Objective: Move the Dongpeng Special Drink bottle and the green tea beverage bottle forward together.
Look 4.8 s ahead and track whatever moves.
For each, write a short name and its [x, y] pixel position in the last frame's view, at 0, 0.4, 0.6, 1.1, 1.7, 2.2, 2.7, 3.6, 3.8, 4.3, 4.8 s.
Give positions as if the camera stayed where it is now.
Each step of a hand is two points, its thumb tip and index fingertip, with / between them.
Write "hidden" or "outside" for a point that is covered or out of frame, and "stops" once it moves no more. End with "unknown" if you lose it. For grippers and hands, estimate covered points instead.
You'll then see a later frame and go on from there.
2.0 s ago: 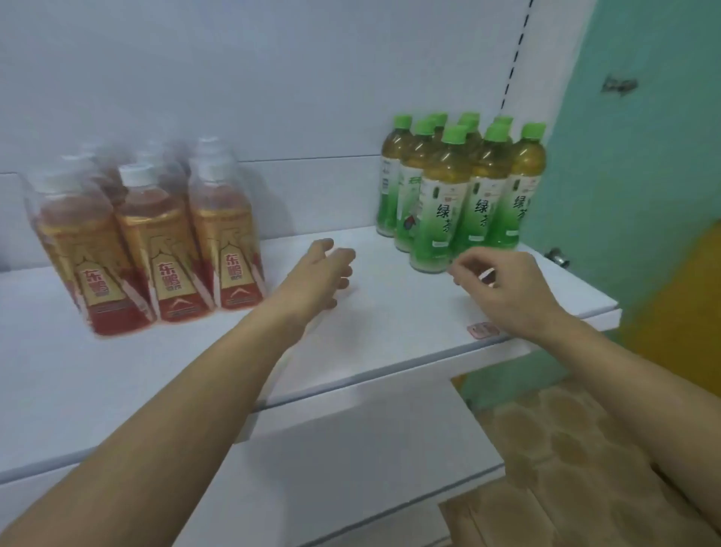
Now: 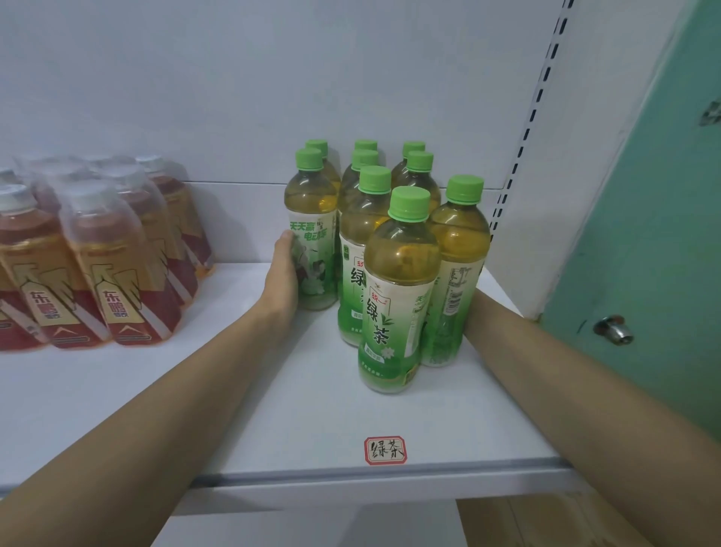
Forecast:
green tea bottle with green cap: [362, 257] [362, 257] [362, 257] [362, 257] [359, 259] [315, 258] stops
green tea bottle with green cap: [398, 295] [398, 295] [398, 295] [398, 295] [398, 295] [398, 295] [392, 298] [381, 259] stops
left hand: [287, 233]/[327, 241] [296, 235]/[337, 241] [295, 235]/[338, 241] [306, 275]/[298, 253] [362, 297]/[351, 268] [318, 290]/[299, 256] [334, 301]/[307, 261] [328, 300]/[309, 260] [329, 302]/[309, 260] [332, 308]/[311, 264] [331, 309]/[310, 265]

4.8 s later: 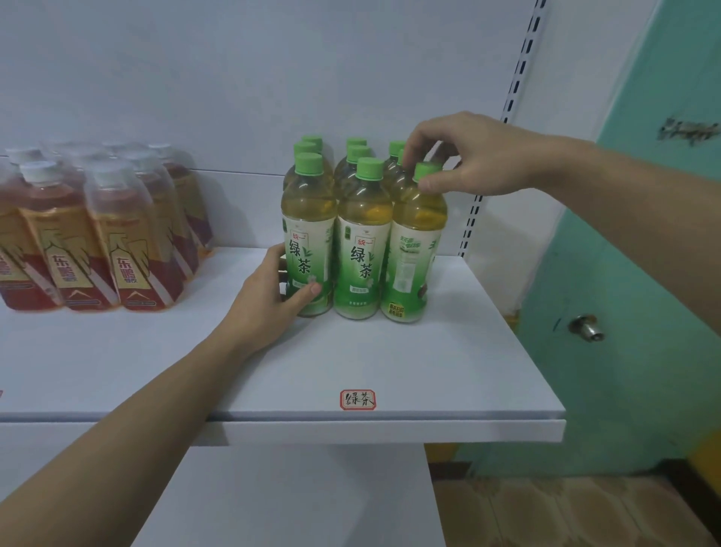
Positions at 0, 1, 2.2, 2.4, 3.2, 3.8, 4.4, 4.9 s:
left hand: [318, 285]/[301, 246] [319, 293]/[302, 253] [315, 290]/[301, 252] [318, 290]/[300, 253] [293, 216]/[326, 229] [281, 219]/[320, 223] [284, 228]/[319, 235] [286, 221]/[304, 223]
right hand: [415, 185]/[407, 171] [413, 185]/[405, 178] [347, 293]/[379, 308] [359, 294]/[388, 317] [409, 233]/[389, 245] [419, 228]/[389, 230] [411, 234]/[381, 240] [435, 211]/[420, 215]

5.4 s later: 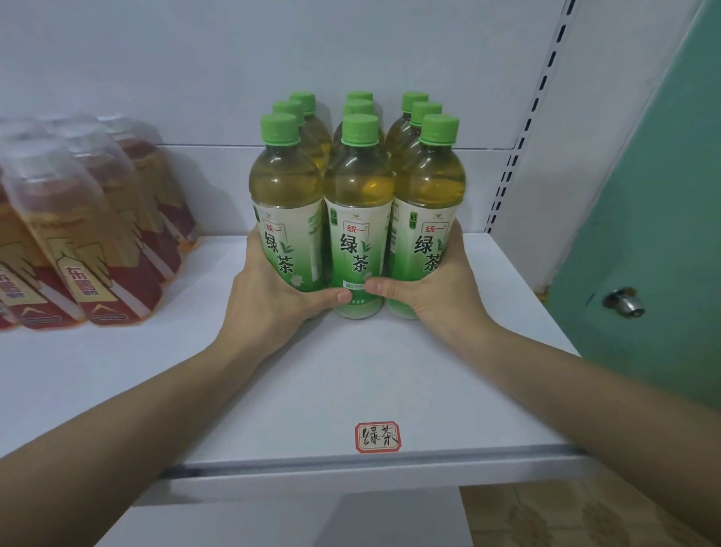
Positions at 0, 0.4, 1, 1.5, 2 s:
left hand: [354, 299]/[291, 228] [325, 304]/[313, 250] [296, 247]/[296, 227] [281, 198]/[327, 220] [284, 202]/[325, 226]
right hand: [366, 289]/[421, 216] [384, 294]/[425, 216] [446, 222]/[448, 199] [434, 201]/[399, 222] [433, 197]/[403, 217]

